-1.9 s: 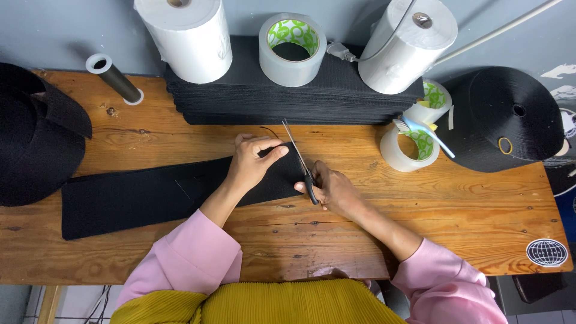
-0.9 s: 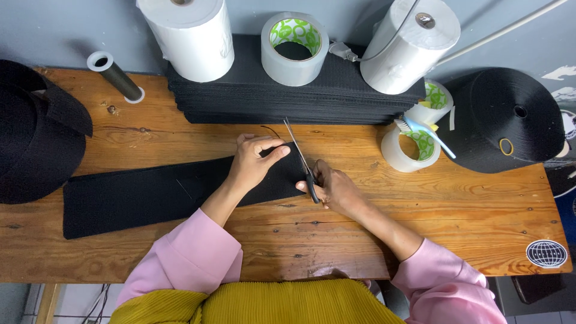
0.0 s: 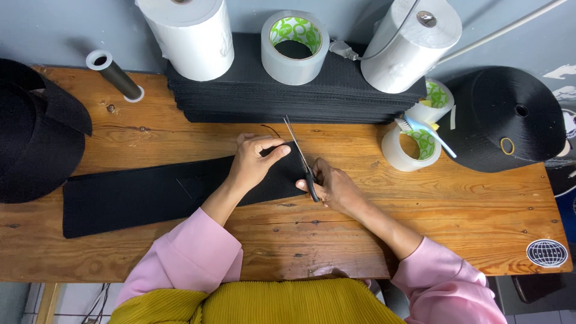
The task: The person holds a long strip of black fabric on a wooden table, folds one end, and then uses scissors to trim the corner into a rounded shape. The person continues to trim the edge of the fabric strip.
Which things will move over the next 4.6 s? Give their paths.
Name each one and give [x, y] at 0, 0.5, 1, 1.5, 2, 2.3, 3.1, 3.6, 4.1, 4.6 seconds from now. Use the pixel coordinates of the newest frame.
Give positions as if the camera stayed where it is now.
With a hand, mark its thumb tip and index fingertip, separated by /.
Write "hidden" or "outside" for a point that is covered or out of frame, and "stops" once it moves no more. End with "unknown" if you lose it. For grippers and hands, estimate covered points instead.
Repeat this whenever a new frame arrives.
black-handled scissors: [304, 162] [304, 162] [305, 162] [305, 162] [305, 162] [305, 162] [305, 162] [307, 162] [324, 145] [322, 144]
right hand: [299, 184]/[313, 181] [300, 183]/[313, 178] [301, 183]/[314, 178] [299, 183]/[313, 178] [300, 183]/[314, 177] [300, 182]/[314, 178] [301, 183]/[313, 178] [299, 183]/[312, 180] [315, 166]/[320, 159] [313, 164]/[316, 157]

